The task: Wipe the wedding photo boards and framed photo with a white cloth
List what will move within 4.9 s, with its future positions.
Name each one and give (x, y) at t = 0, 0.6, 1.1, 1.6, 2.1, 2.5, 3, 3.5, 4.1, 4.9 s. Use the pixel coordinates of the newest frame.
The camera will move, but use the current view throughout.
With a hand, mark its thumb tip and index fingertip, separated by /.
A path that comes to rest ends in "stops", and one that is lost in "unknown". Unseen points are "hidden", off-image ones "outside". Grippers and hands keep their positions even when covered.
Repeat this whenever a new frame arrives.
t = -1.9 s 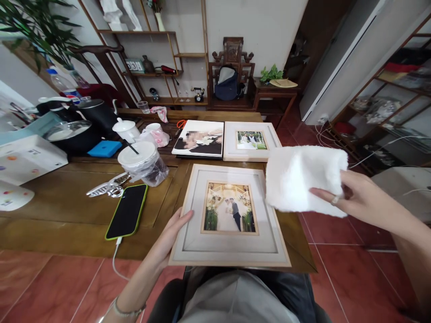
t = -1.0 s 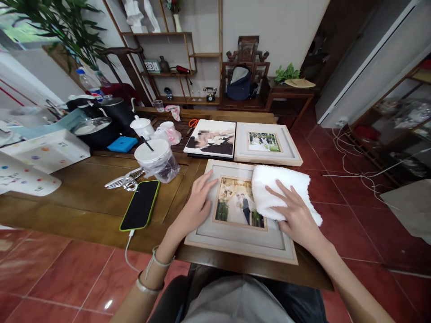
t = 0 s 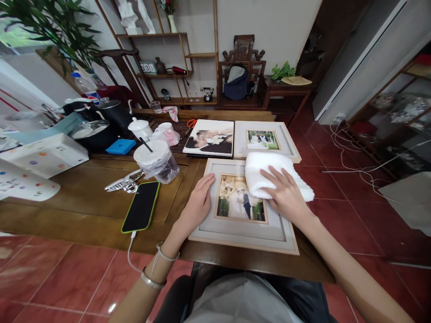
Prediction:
white cloth: (273, 175) (271, 171) (271, 181) (271, 215) (269, 175) (262, 231) (263, 164) (261, 237) (255, 153) (250, 210)
right hand: (271, 195)/(257, 190) (267, 189)/(256, 184) (266, 206)/(253, 198) (273, 245)/(251, 237) (262, 195)/(250, 192) (252, 252)/(251, 260) (260, 183)/(246, 179) (242, 265)/(234, 258) (262, 173)/(239, 165) (279, 230)/(265, 233)

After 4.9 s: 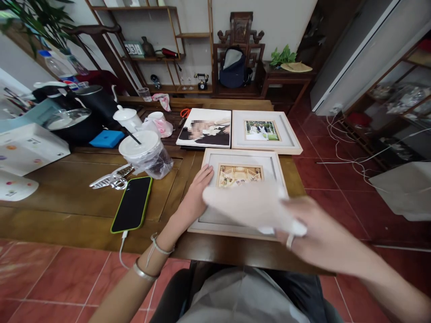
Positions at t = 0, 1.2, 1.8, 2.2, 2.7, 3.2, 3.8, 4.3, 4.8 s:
white cloth: (252, 207) (292, 158) (266, 171) (267, 224) (264, 152) (273, 224) (265, 150) (263, 218) (277, 137)
right hand: (285, 228)/(269, 232) (294, 170)/(277, 163) (266, 194)/(249, 186) (285, 259)/(252, 240) (266, 172)/(249, 168) (280, 253)/(248, 249) (265, 169)/(246, 164) (273, 246)/(241, 248) (270, 164)/(249, 158)

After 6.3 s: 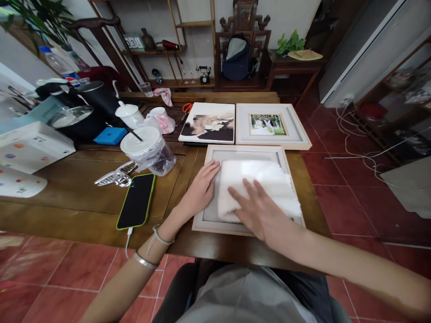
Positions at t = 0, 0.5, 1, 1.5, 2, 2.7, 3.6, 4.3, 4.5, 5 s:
white cloth: (257, 188) (246, 194) (265, 201) (357, 147) (285, 174) (302, 132) (270, 196) (268, 179) (274, 209) (296, 142)
right hand: (242, 216)/(233, 212) (228, 211)/(220, 207) (243, 232)/(244, 229) (357, 173)/(358, 186) (277, 198)/(264, 191) (303, 165)/(288, 154) (274, 224)/(249, 215) (268, 202)/(246, 194) (273, 242)/(246, 229) (308, 166)/(300, 170)

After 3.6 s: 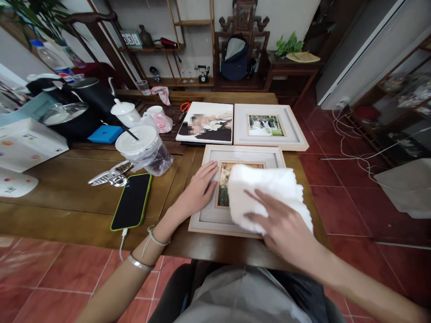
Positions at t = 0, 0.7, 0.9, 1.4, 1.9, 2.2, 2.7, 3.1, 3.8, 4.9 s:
white cloth: (267, 197) (265, 180) (270, 210) (293, 144) (263, 176) (263, 228) (257, 151) (256, 211) (234, 150) (280, 152)
right hand: (270, 225)/(245, 216) (265, 203)/(243, 195) (269, 243)/(243, 231) (305, 168)/(297, 172) (266, 198)/(241, 195) (286, 254)/(245, 261) (262, 170)/(235, 161) (246, 241)/(230, 239) (229, 164)/(213, 158) (285, 167)/(262, 158)

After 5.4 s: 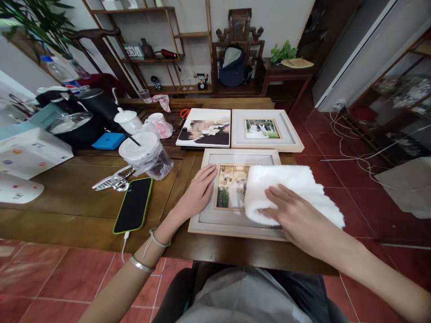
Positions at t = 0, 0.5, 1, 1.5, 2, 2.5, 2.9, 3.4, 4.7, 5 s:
white cloth: (288, 194) (277, 154) (283, 198) (278, 175) (261, 200) (299, 195) (237, 205) (272, 204) (281, 158) (278, 149)
right hand: (284, 218)/(258, 213) (293, 169)/(269, 152) (270, 223)/(255, 219) (286, 193)/(255, 181) (244, 228)/(246, 229) (335, 208)/(304, 209) (215, 222)/(210, 208) (261, 229)/(251, 231) (310, 171)/(282, 167) (280, 170)/(264, 170)

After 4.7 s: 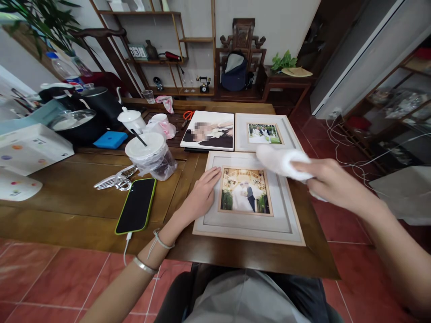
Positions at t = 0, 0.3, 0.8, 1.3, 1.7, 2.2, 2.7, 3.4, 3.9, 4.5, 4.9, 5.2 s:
white cloth: (286, 162) (282, 154) (268, 169) (267, 203) (269, 156) (276, 207) (279, 148) (278, 226) (273, 158) (267, 201) (266, 196) (261, 151)
right hand: (313, 176)/(287, 172) (284, 175)/(268, 174) (272, 187)/(250, 178) (296, 231)/(259, 215) (273, 169)/(253, 167) (276, 231)/(250, 227) (292, 175)/(273, 164) (276, 263)/(252, 244) (290, 184)/(266, 169) (267, 230)/(245, 222) (292, 217)/(259, 200) (258, 174)/(240, 161)

